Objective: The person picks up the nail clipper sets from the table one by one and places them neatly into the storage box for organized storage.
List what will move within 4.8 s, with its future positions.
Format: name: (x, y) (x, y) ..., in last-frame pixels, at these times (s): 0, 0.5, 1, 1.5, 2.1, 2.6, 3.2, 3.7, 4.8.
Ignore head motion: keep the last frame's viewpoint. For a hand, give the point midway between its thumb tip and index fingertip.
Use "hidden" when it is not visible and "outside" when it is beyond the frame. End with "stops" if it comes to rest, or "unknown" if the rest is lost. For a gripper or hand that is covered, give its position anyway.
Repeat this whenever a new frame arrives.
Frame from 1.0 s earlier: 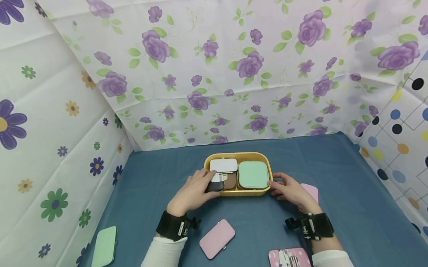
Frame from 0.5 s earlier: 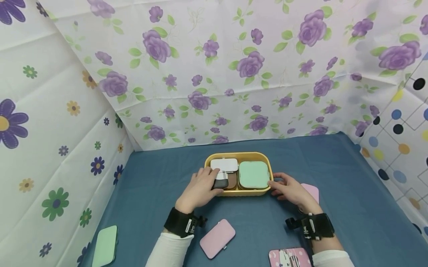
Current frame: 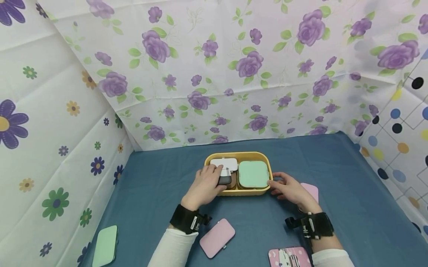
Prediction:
left hand: (222, 174) (225, 174) (227, 174) (228, 177) (228, 177) (227, 177) (226, 178) (228, 177) (191, 197)

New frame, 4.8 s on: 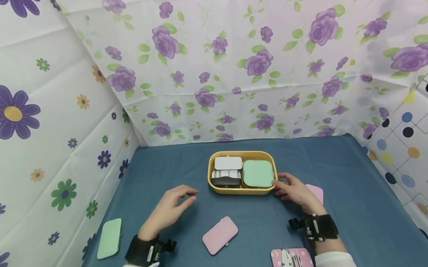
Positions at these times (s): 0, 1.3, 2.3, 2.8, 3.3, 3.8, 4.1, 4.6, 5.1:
small mint green nail clipper case: (110, 238) (110, 238) (118, 230) (118, 230) (119, 227) (119, 223) (121, 220) (126, 218) (139, 211)
left hand: (196, 194) (128, 216) (122, 222) (122, 224) (121, 225) (120, 218) (121, 214) (125, 213) (137, 206)

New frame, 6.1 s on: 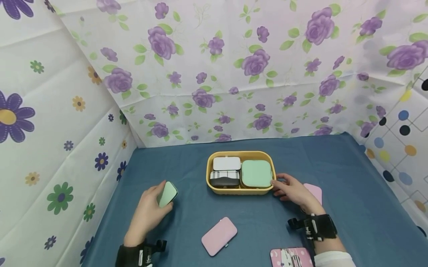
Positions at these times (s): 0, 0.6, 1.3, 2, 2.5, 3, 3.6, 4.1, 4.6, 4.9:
small mint green nail clipper case: (167, 194) (184, 184) (204, 177) (222, 168) (229, 166) (230, 163) stops
left hand: (167, 189) (183, 181) (203, 174) (220, 166) (227, 164) (229, 161) stops

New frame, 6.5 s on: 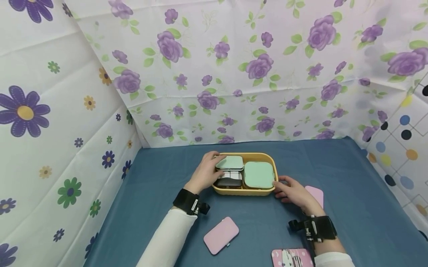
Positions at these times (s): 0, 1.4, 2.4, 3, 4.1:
left hand: (223, 163) (211, 181) (218, 207) (225, 226) (224, 233)

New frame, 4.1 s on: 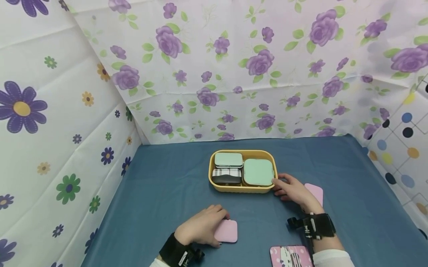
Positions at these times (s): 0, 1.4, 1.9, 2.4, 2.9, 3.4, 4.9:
plain pink nail clipper case: (225, 231) (224, 208) (224, 196) (224, 193) (225, 186) (227, 175) (231, 173)
left hand: (223, 230) (221, 206) (221, 195) (222, 191) (223, 185) (224, 174) (228, 173)

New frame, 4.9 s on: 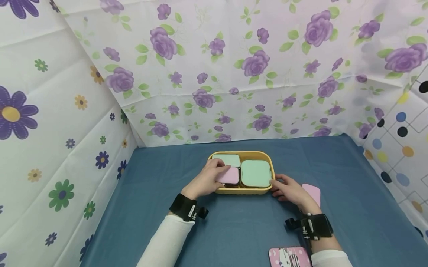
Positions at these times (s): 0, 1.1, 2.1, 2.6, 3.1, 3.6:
left hand: (225, 174) (224, 175) (212, 165) (202, 168) (206, 175) (206, 175)

